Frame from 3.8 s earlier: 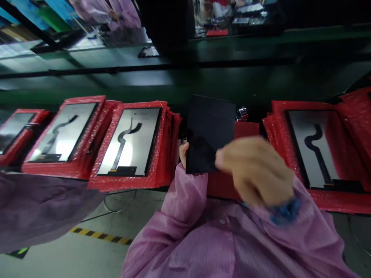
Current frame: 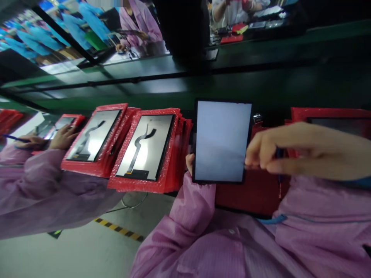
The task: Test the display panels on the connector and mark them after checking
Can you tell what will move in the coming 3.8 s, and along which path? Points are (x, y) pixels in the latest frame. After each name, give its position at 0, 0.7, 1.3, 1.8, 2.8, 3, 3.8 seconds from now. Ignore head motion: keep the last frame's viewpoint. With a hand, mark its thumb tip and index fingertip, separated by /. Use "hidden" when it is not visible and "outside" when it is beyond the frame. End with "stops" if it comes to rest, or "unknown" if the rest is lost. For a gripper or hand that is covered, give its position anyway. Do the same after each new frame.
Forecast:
clear protective film: (223, 141) (232, 138) (239, 159) (258, 153) (261, 161) (264, 163) (232, 145)
left hand: (191, 149)/(211, 139) (192, 149)/(206, 142) (187, 146)/(207, 133) (188, 146)/(211, 136) (186, 156)/(201, 149) (186, 158)/(207, 148) (187, 152)/(213, 146)
right hand: (261, 165)/(269, 174) (243, 104)/(248, 109) (257, 129)/(257, 132) (275, 116)/(279, 121) (290, 116)/(291, 125) (293, 134)/(296, 137) (274, 125)/(267, 127)

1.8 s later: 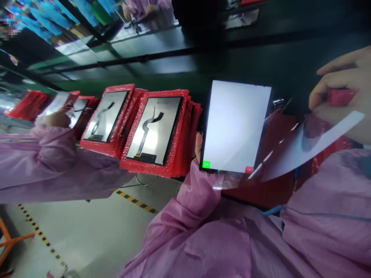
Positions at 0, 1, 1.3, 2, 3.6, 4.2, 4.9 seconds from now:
display panel with black flex cable: (236, 127) (234, 130) (233, 130) (230, 124) (257, 147) (256, 151) (256, 154)
clear protective film: (278, 147) (282, 156) (287, 159) (249, 136) hidden hidden hidden
left hand: (197, 133)/(222, 124) (194, 144)/(210, 138) (194, 146)/(217, 137) (196, 140)/(224, 135) (217, 159)/(222, 150) (230, 169)/(235, 157) (231, 169)/(235, 159)
right hand: (311, 100)/(315, 108) (338, 99)/(335, 113) (339, 126)/(342, 130) (313, 111)/(300, 115) (264, 100)/(269, 93) unknown

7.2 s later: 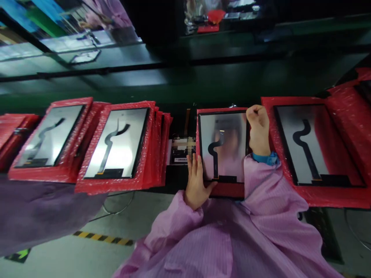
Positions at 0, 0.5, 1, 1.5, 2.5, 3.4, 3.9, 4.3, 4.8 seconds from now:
display panel with black flex cable: (223, 147) (197, 150) (156, 144) (116, 138) stops
red bubble wrap sleeve: (223, 153) (196, 155) (152, 149) (115, 144) stops
display panel with black flex cable: (318, 144) (318, 144) (318, 144) (318, 144) (274, 161) (228, 154) (225, 150) stops
red bubble wrap sleeve: (317, 151) (317, 151) (317, 151) (317, 151) (270, 167) (227, 156) (224, 150) stops
orange test connector ribbon cable: (187, 122) (187, 122) (187, 122) (187, 122) (187, 122) (187, 122) (184, 124) (179, 113) (194, 122)
left hand: (215, 180)/(198, 156) (167, 167)/(167, 170) unknown
right hand: (250, 109)/(250, 113) (239, 114)/(240, 111) (218, 127)/(223, 119) (223, 154)/(219, 146) (258, 217)/(249, 212) (236, 178)/(234, 168) (217, 152)/(221, 135) (216, 158)/(221, 136) (216, 157)/(219, 138)

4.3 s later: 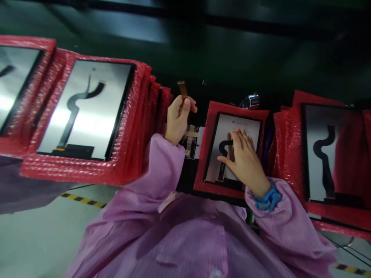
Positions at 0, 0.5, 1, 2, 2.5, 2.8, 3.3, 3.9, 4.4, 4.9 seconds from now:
orange test connector ribbon cable: (183, 91) (202, 107) (203, 107) (211, 120) (211, 135) (212, 137) stops
left hand: (190, 97)/(194, 103) (205, 110)/(206, 111) (201, 108)/(204, 116) (212, 121)/(207, 123) (211, 133)/(209, 139) (213, 133)/(207, 139) (211, 136)/(209, 141) (211, 139)/(208, 144) (211, 141)/(208, 144) (213, 141)/(210, 139)
right hand: (219, 156)/(230, 130) (219, 154)/(228, 132) (220, 154)/(225, 132) (234, 142)/(221, 131) (216, 145)/(217, 146) (217, 143)/(218, 148) (214, 143)/(217, 148) (213, 145)/(216, 148) (211, 148)/(215, 148) (208, 148)/(212, 145)

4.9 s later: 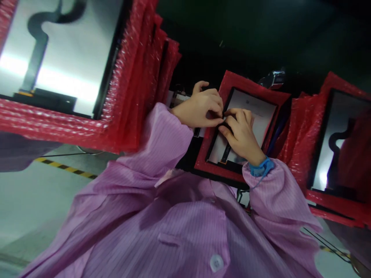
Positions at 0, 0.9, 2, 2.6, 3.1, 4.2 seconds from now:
display panel with black flex cable: (242, 131) (241, 136) (227, 126) (200, 113) (223, 101) (226, 109)
orange test connector ribbon cable: (221, 118) (203, 106) (203, 106) hidden hidden hidden
left hand: (224, 119)/(219, 118) (194, 132)/(200, 122) (211, 130)/(215, 127) (184, 97)/(191, 90) (178, 95)/(199, 101) (173, 105)/(203, 111)
right hand: (218, 126)/(220, 125) (240, 124)/(242, 108) (241, 191)/(270, 148) (202, 166)/(209, 133) (220, 151)/(245, 120) (216, 142)/(227, 114)

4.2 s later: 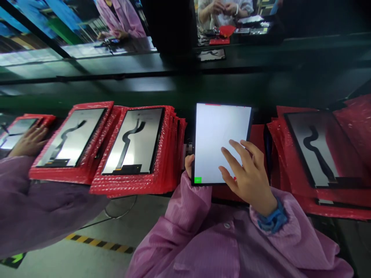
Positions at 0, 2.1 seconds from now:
left hand: (189, 153)/(207, 151) (189, 153)/(200, 149)

